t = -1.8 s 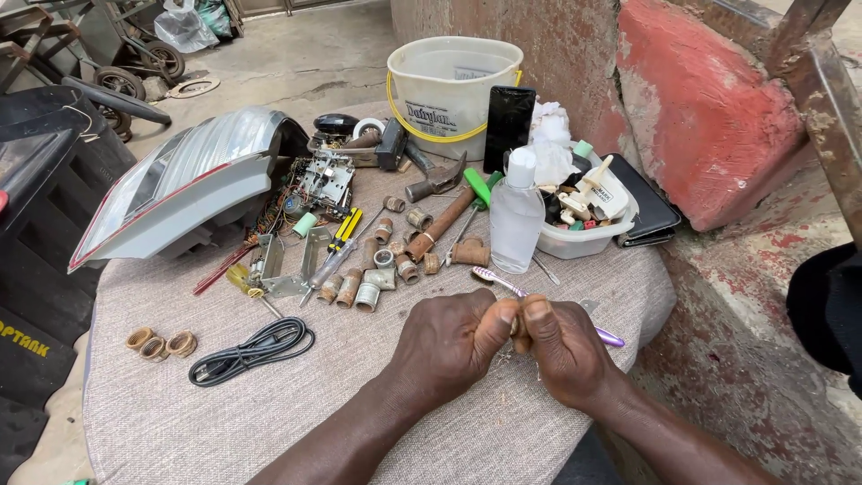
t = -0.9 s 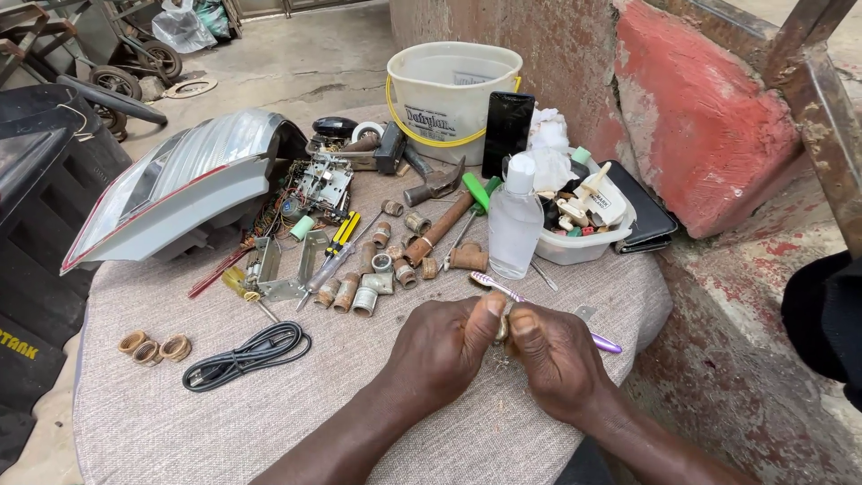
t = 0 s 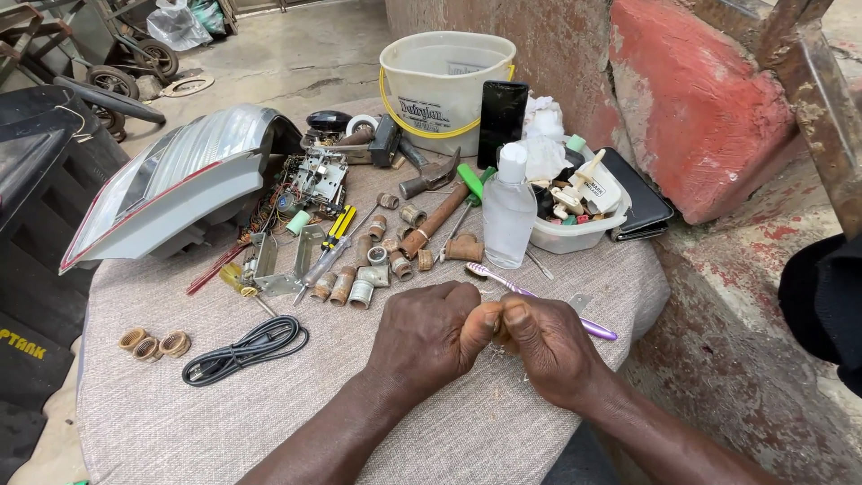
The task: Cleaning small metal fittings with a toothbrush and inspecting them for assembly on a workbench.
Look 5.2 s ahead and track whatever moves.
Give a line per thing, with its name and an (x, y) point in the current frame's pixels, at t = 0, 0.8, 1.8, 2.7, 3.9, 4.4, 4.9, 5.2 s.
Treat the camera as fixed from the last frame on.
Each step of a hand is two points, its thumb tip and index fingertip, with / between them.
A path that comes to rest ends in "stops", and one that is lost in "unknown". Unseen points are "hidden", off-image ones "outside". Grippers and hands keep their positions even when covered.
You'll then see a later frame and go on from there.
brown threaded ring nut: (497, 314) (496, 319) (493, 302) (488, 311) hidden (483, 312) (478, 315) (474, 308)
left hand: (491, 306)/(465, 324) (473, 288)/(452, 334) (458, 265)/(456, 317) (459, 268)/(457, 325) (464, 266)/(453, 322) (457, 260)/(454, 318) (455, 263)/(445, 316) (452, 262)/(442, 310)
right hand: (509, 310)/(503, 339) (496, 320)/(496, 341) (493, 325)/(495, 297) (497, 302)/(486, 328) (483, 312)/(495, 322) (461, 336)/(486, 291) (463, 329)/(482, 306) (472, 307)/(477, 312)

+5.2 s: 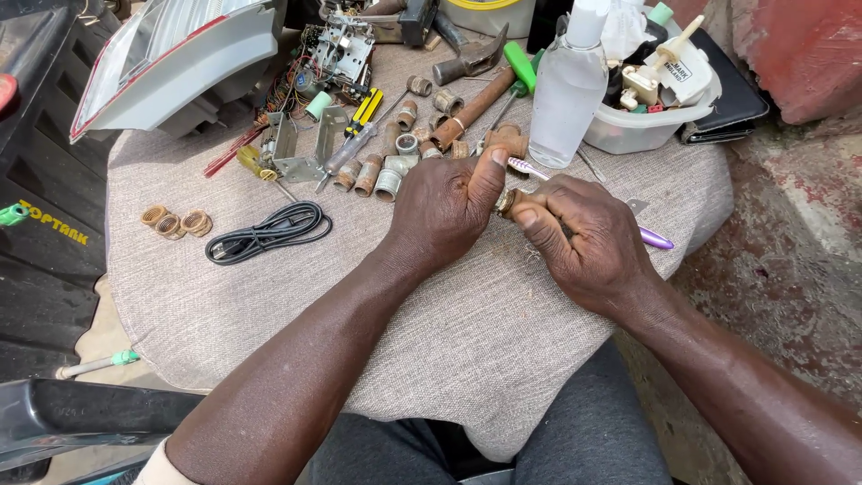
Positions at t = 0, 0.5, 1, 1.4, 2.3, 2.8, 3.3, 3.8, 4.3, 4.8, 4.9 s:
silver threaded pipe fitting: (505, 201) (508, 204) (506, 200) (505, 203) (511, 207) (515, 206) (515, 204) (515, 209) (522, 211) (521, 183) (521, 186)
brown threaded ring nut: (519, 205) (523, 210) (522, 204) (522, 208) (524, 215) (528, 214) (527, 214) (529, 217) (536, 218) (546, 198) (544, 199)
left hand: (501, 147)/(480, 207) (500, 145)/(484, 208) (500, 147)/(478, 212) (501, 148)/(483, 212) (509, 148)/(487, 214) (513, 154)/(490, 212) (509, 153)/(488, 215) (510, 154)/(492, 213) (521, 155)/(497, 213) (526, 176)/(530, 158) (519, 187)/(527, 163)
right hand: (518, 201)/(520, 211) (511, 224)/(531, 191) (519, 209)/(516, 206) (509, 217)/(527, 202) (511, 228)/(534, 202) (518, 225)/(544, 199) (514, 226)/(538, 198) (513, 228)/(535, 201) (525, 219)/(545, 204) (524, 215)/(552, 186) (524, 215)/(550, 181)

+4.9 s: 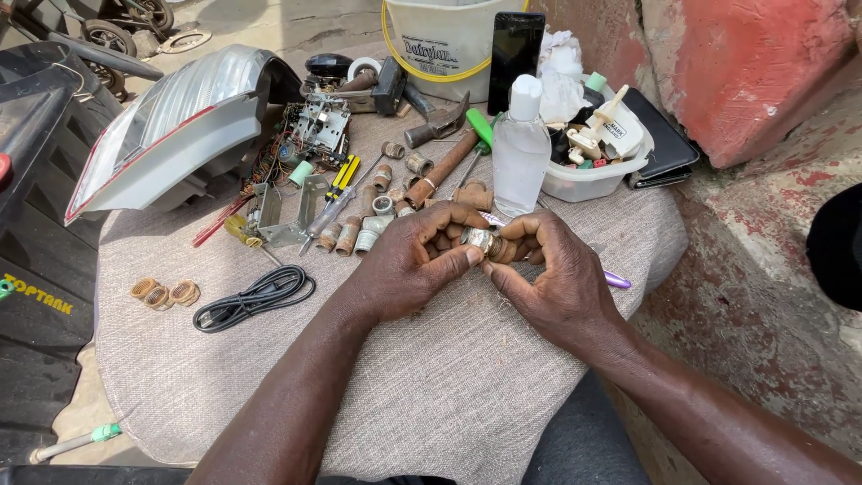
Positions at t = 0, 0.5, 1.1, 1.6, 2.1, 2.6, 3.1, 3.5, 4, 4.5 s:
silver threaded pipe fitting: (480, 241) (490, 249) (447, 222) (448, 231) (439, 223) (443, 215) (413, 193) (455, 229) (473, 225) (477, 238)
brown threaded ring nut: (502, 251) (508, 250) (506, 242) (504, 246) (204, 248) (191, 272) (180, 271) stops
left hand: (477, 243)/(484, 220) (484, 225)/(460, 236) (427, 188)/(447, 171) (425, 197)/(448, 238) (429, 188)/(452, 241) (429, 197)/(450, 227) (397, 182)/(422, 188) (444, 221)/(454, 209) (460, 223)/(462, 215) (370, 179)/(383, 166)
right hand: (488, 266)/(508, 234) (501, 255)/(518, 241) (494, 260)/(505, 222) (489, 264)/(502, 222) (215, 265)/(198, 235) (207, 270)/(189, 266) (404, 100)/(368, 96) (526, 188)/(503, 179) (541, 195)/(520, 185) (545, 194)/(524, 185)

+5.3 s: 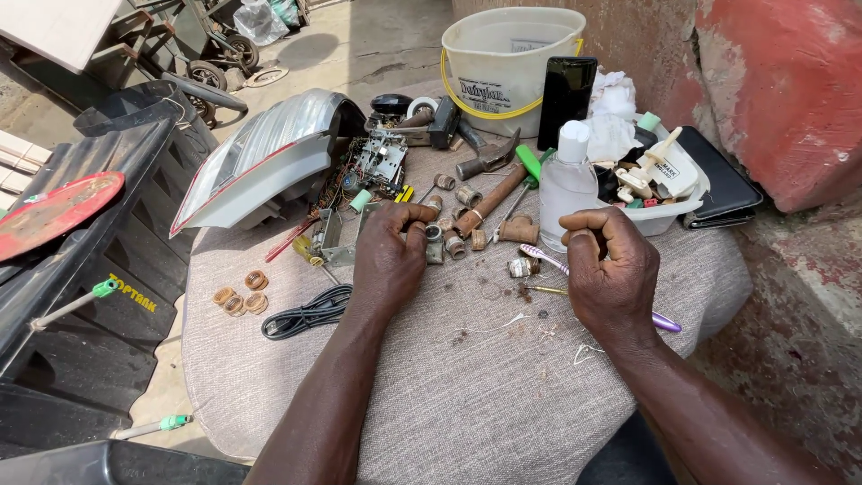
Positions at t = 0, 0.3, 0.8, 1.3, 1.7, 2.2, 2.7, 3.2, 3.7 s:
left hand: (417, 224)/(434, 215) (383, 212)/(399, 200) (364, 202)/(372, 191) (480, 254)/(483, 233) (483, 258)/(486, 252) (365, 188)/(390, 213) (470, 253)/(477, 226) (473, 259)/(480, 227) (482, 265)/(478, 237)
right hand: (584, 231)/(562, 225) (582, 231)/(560, 224) (580, 233)/(559, 226) (575, 234)/(554, 227) (569, 237)/(550, 231) (568, 239)/(549, 235) stops

